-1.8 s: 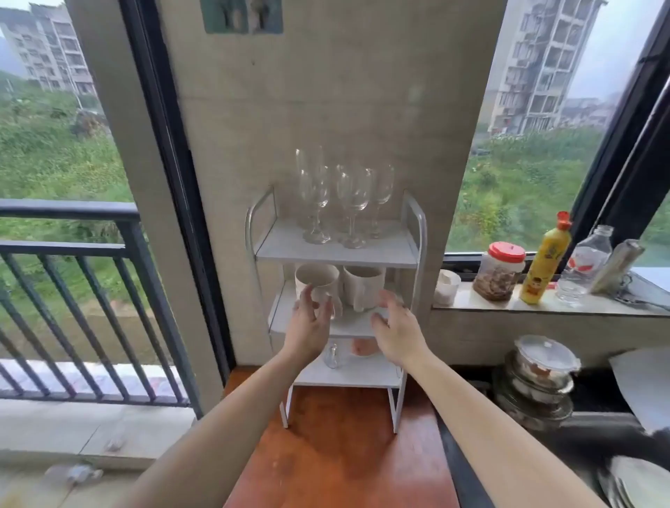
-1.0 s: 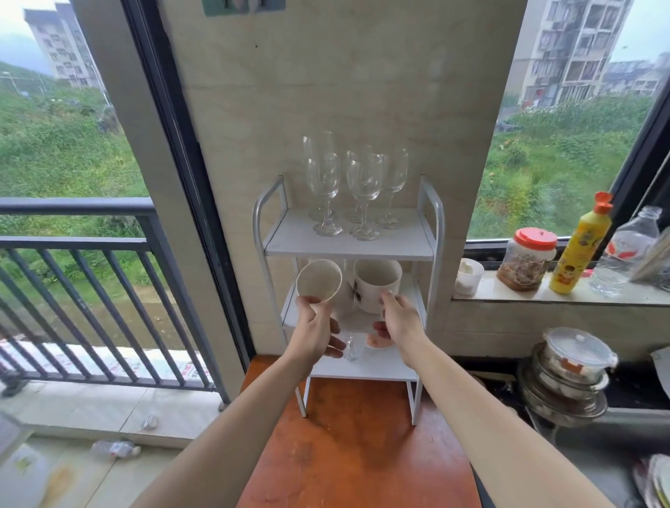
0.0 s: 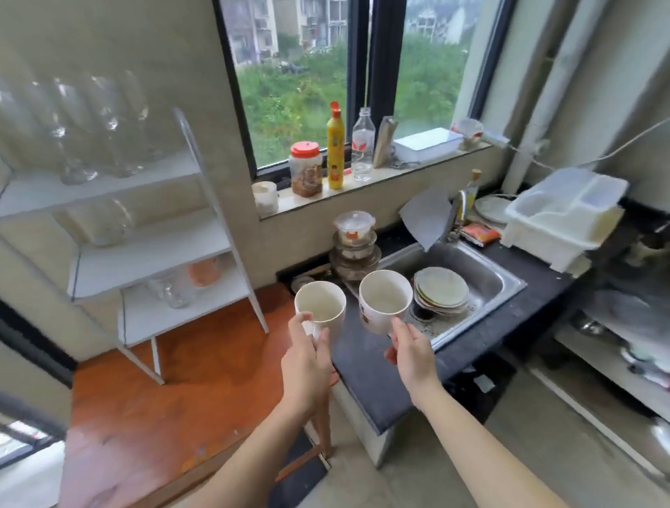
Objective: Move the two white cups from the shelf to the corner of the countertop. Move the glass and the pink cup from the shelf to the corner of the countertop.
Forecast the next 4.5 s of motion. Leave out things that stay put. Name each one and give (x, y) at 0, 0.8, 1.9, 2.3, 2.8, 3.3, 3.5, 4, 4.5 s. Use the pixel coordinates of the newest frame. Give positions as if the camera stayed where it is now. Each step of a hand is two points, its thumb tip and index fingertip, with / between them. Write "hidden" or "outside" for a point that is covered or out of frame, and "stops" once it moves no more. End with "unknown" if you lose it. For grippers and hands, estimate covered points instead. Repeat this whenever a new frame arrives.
plain white mug: (320, 310) outside outside outside outside outside outside outside hidden
white mug with dark print: (384, 301) outside outside outside outside outside outside outside hidden
left hand: (323, 331)/(313, 316) outside outside outside outside outside outside outside outside
right hand: (396, 319)/(386, 339) outside outside outside outside outside outside outside outside

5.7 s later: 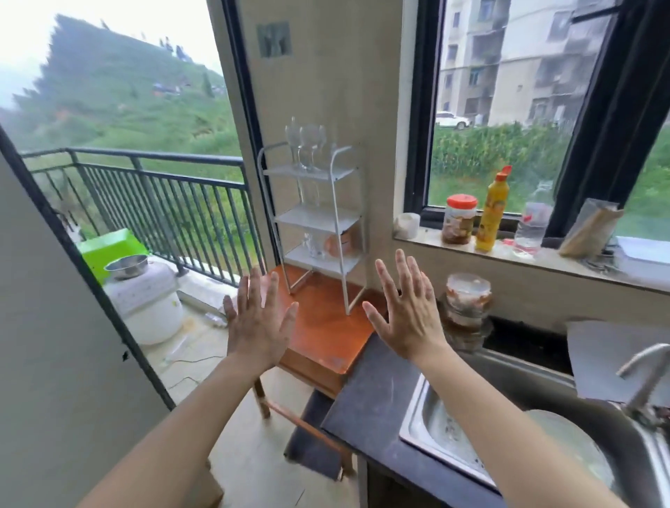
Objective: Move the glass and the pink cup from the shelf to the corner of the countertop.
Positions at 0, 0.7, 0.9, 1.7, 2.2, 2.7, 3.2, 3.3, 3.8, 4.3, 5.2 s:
ribbed glass cup: (312, 245) (312, 245) (312, 245) (312, 245) (292, 248) (317, 278) (411, 355) (455, 415) hidden hidden hidden
pink cup: (338, 244) (338, 244) (338, 244) (338, 244) (319, 260) (334, 293) (437, 420) outside hidden hidden hidden
left hand: (292, 302)/(270, 272) (290, 253)/(278, 239) (297, 250)/(290, 238) (295, 240)/(296, 250) (284, 252)/(283, 259) (304, 281)/(302, 295) (387, 362)/(378, 382) (424, 418)/(414, 445) unknown
right hand: (367, 307)/(382, 265) (313, 263)/(322, 244) (317, 258)/(326, 246) (320, 242)/(323, 244) (320, 260)/(313, 265) (340, 293)/(325, 302) (442, 426)/(422, 450) outside unknown

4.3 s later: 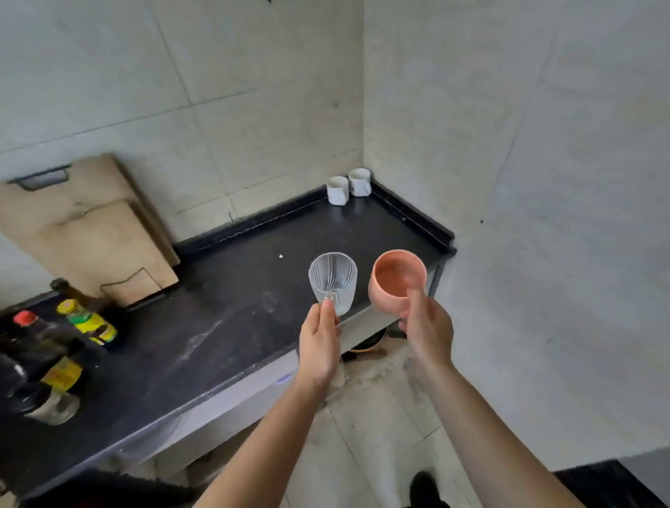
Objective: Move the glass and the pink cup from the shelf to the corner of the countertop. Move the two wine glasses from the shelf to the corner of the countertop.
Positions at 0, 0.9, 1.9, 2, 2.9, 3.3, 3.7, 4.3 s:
ribbed glass cup: (333, 282) (355, 196) (352, 198) (352, 195) hidden hidden hidden hidden
pink cup: (397, 282) (387, 196) (375, 195) (375, 195) hidden hidden hidden hidden
left hand: (327, 299)/(334, 323) (355, 200)/(362, 207) (357, 202)/(362, 205) (357, 200)/(360, 205) (171, 201)/(98, 190) unknown
right hand: (415, 282)/(401, 313) (397, 192)/(391, 205) (377, 191)/(377, 202) (377, 191)/(379, 205) (203, 185)/(180, 145) outside unknown

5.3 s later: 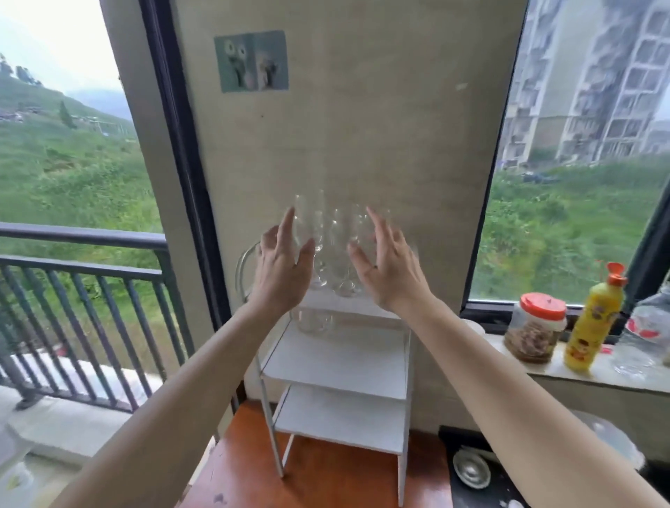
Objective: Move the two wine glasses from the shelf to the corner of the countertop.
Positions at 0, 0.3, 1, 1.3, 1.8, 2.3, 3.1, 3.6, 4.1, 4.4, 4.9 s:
slender wine glass: (311, 244) (311, 244) (310, 211) (491, 234) hidden hidden hidden hidden hidden hidden hidden
clear wine glass: (348, 249) (348, 249) (416, 215) (657, 262) hidden hidden hidden hidden hidden hidden hidden
left hand: (312, 237)/(289, 206) (314, 233)/(302, 214) (316, 190)/(303, 168) (501, 214)/(489, 179) unknown
right hand: (352, 241)/(370, 202) (338, 242)/(353, 222) (414, 203)/(428, 179) outside unknown

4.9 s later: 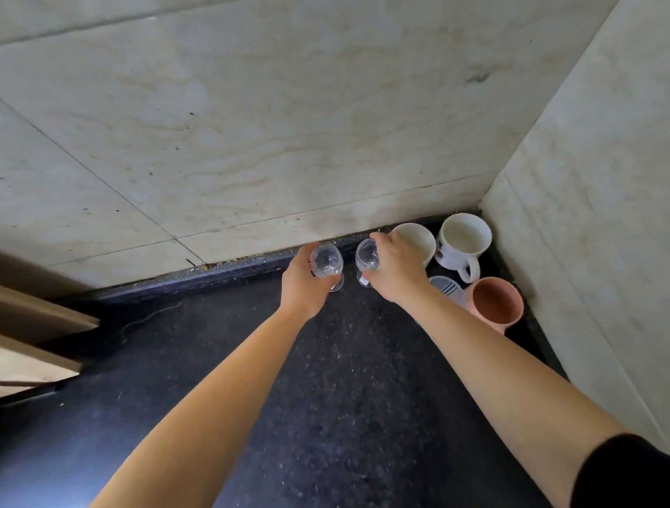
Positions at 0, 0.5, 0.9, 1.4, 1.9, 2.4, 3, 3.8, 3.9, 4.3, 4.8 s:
left hand: (339, 276)/(326, 248) (340, 277)/(313, 241) (130, 194)/(75, 137) unknown
right hand: (366, 271)/(373, 239) (377, 270)/(381, 223) (305, 144)/(319, 71) unknown

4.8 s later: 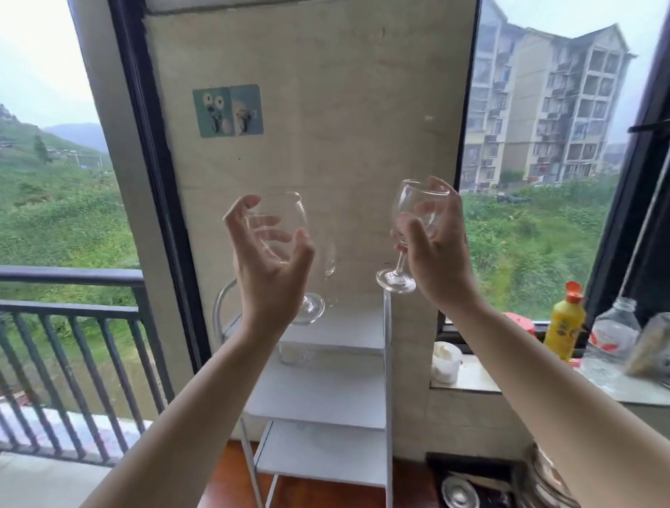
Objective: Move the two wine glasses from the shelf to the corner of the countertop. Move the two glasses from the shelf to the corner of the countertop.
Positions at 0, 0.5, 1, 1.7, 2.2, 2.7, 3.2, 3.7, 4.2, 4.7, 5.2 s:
large wine glass: (283, 241) outside hidden hidden hidden hidden hidden hidden hidden hidden hidden
clear wine glass: (416, 222) outside hidden hidden hidden hidden hidden hidden hidden hidden hidden
left hand: (297, 231)/(260, 200) outside unknown
right hand: (403, 215)/(423, 185) outside unknown

